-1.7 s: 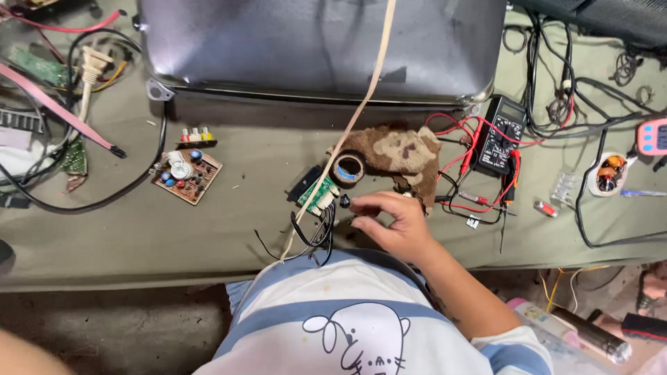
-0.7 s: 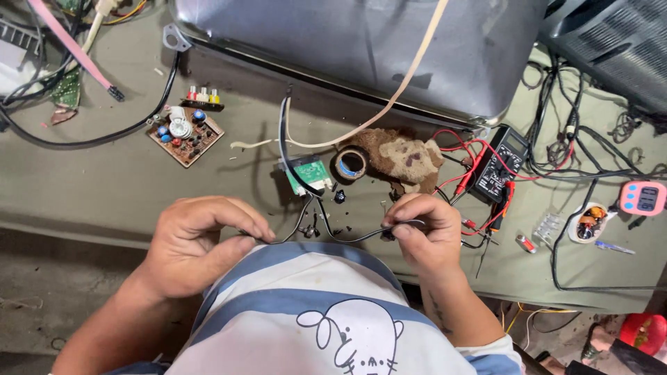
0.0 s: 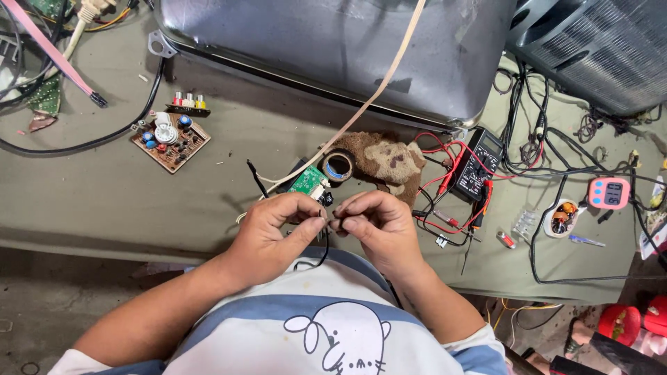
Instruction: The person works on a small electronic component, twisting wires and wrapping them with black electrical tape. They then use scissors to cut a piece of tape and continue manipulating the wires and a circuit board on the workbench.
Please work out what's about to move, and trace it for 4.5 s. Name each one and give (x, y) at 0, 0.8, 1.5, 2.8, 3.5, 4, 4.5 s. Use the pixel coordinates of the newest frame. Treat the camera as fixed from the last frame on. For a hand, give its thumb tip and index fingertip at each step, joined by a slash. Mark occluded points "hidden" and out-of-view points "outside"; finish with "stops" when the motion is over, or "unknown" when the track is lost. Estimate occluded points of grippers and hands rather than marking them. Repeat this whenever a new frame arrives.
small green circuit board with black wires: (308, 182) (299, 181) (291, 180) (279, 201) (253, 206) (207, 203) (225, 216)
long beige cable: (373, 98) (373, 98) (373, 98) (373, 98) (373, 98) (390, 72) (397, 68)
left hand: (321, 215)/(324, 218) (295, 208)/(295, 204) (314, 213)/(317, 206) (219, 277)/(232, 283) (202, 259)/(215, 260) (294, 203)/(299, 205) (324, 201)/(324, 201)
right hand: (343, 221)/(349, 211) (283, 281)/(285, 258) (324, 229)/(323, 219) (318, 211)/(320, 193) (264, 207)/(257, 201) (326, 220)/(330, 204) (332, 207)/(335, 203)

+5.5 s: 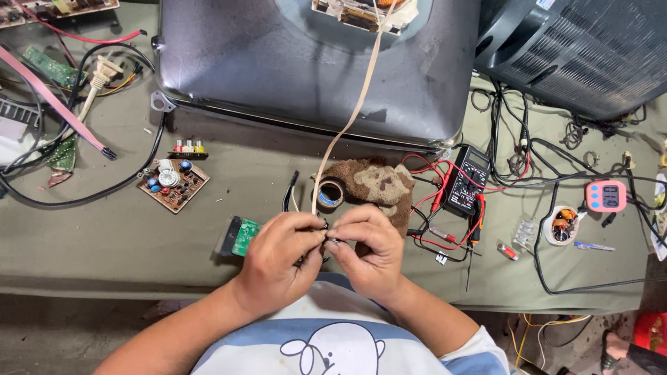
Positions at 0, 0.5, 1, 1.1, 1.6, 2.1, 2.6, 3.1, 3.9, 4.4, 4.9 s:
small green circuit board with black wires: (241, 237) (240, 237) (231, 234) (231, 233) (231, 234) (231, 233) (230, 235) (226, 232) stops
left hand: (319, 242)/(321, 235) (322, 242)/(331, 234) (320, 240)/(330, 237) (321, 242)/(330, 238) (324, 239)/(332, 249) (324, 238)/(332, 251) (324, 237)/(332, 250) (320, 234)/(327, 233) (312, 229)/(322, 231) stops

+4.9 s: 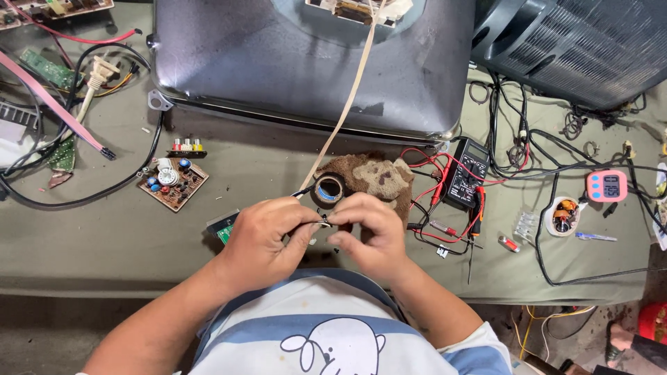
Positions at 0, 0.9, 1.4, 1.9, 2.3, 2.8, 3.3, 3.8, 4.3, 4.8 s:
small green circuit board with black wires: (224, 229) (215, 241) (230, 237) (249, 226) (269, 232) (267, 235) (242, 235) (234, 232) (228, 235) (222, 238)
long beige cable: (348, 104) (342, 111) (350, 118) (338, 131) (337, 129) (347, 131) (344, 127) (343, 127) (347, 129) (351, 113)
left hand: (314, 221)/(320, 226) (310, 243)/(314, 226) outside (240, 254)/(245, 251) (319, 250)/(330, 237) (332, 245)/(330, 251) (325, 240)/(327, 239) (312, 233)/(318, 232) (292, 205)/(304, 215) (303, 209)/(313, 220)
right hand: (328, 232)/(330, 221) (344, 229)/(340, 230) (347, 223)/(351, 221) (317, 249)/(312, 246) (344, 253)/(335, 249) (347, 244)/(341, 243) (336, 240)/(336, 233) (357, 233)/(360, 223) (346, 218)/(347, 214) (315, 216)/(315, 206)

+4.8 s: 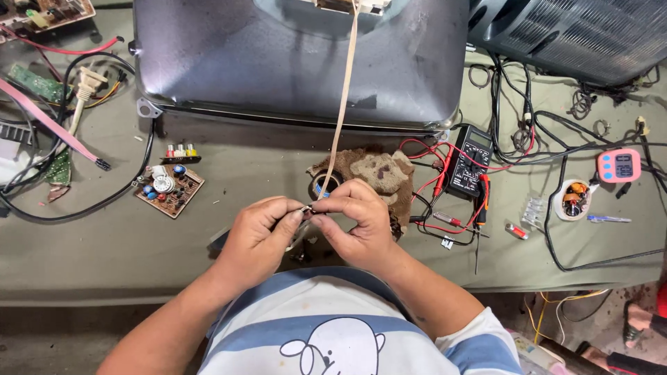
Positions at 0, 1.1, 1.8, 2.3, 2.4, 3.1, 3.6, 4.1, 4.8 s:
roll of black electrical tape: (324, 185) (344, 191) (346, 196) (351, 198) (350, 195) (359, 193) (357, 199) (326, 222) (307, 241)
small green circuit board with black wires: (219, 243) (218, 202) (229, 212) (232, 210) (234, 210) (241, 213) (236, 215) (211, 210) (234, 215)
left hand: (299, 209)/(311, 220) (273, 216)/(288, 221) (300, 226)/(307, 238) (301, 232)/(308, 234) (302, 233)/(309, 235) (304, 236)/(308, 240) (303, 240)/(309, 241) (270, 205)/(287, 208) (292, 206)/(307, 208)
right hand: (312, 215)/(311, 205) (337, 209)/(340, 198) (350, 210)/(348, 209) (362, 216)/(349, 201) (365, 207)/(350, 200) (374, 209)/(362, 203) (373, 223)/(347, 198) (338, 238)/(319, 225) (315, 251)/(299, 257)

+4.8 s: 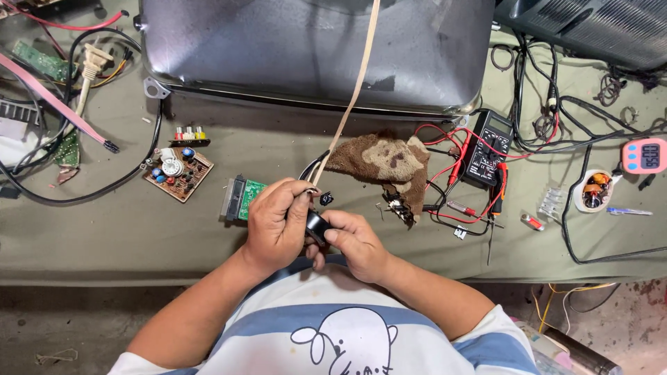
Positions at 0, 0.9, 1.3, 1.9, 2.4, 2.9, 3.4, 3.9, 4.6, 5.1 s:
left hand: (303, 191)/(319, 193) (312, 197)/(324, 199) (309, 200)/(324, 203) (310, 198)/(324, 201) (310, 198)/(325, 200) (309, 198)/(323, 200) (308, 198)/(322, 199) (309, 197)/(323, 199) (310, 200)/(322, 200) (299, 205)/(314, 200)
right hand: (326, 237)/(309, 243) (328, 244)/(312, 246) (331, 240)/(310, 255) (332, 245)/(309, 251) (333, 244)/(309, 250) (329, 248)/(311, 247) (326, 244)/(313, 246) (326, 244)/(311, 247) (330, 242)/(311, 246) (336, 220)/(330, 214)

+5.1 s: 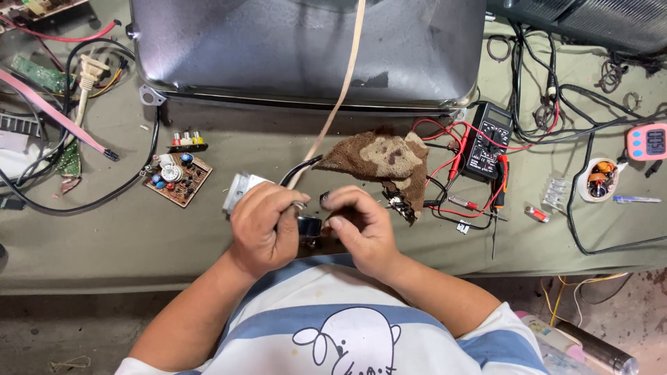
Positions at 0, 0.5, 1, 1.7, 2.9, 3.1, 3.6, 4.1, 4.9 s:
roll of black electrical tape: (308, 226) (313, 229) (317, 232) (316, 232) (310, 219) (313, 217) (323, 216) (308, 213) (307, 220)
small green circuit board with black wires: (243, 192) (260, 157) (275, 165) (290, 164) (274, 166) (273, 167) (274, 174) (304, 191) (304, 192)
left hand: (295, 205)/(309, 201) (328, 221)/(337, 217) (314, 213)/(325, 205) (313, 208)/(325, 204) (306, 176)/(319, 181) (312, 176)/(322, 179) (313, 177)/(325, 180) (296, 168)/(311, 172) (302, 169)/(318, 173)
right hand: (333, 220)/(327, 213) (326, 217)/(329, 218) (331, 218)/(332, 221) (324, 231)/(308, 238) (327, 215)/(321, 206) (328, 215)/(322, 208) (333, 219)/(337, 218) (331, 225)/(329, 217) (322, 229)/(325, 224)

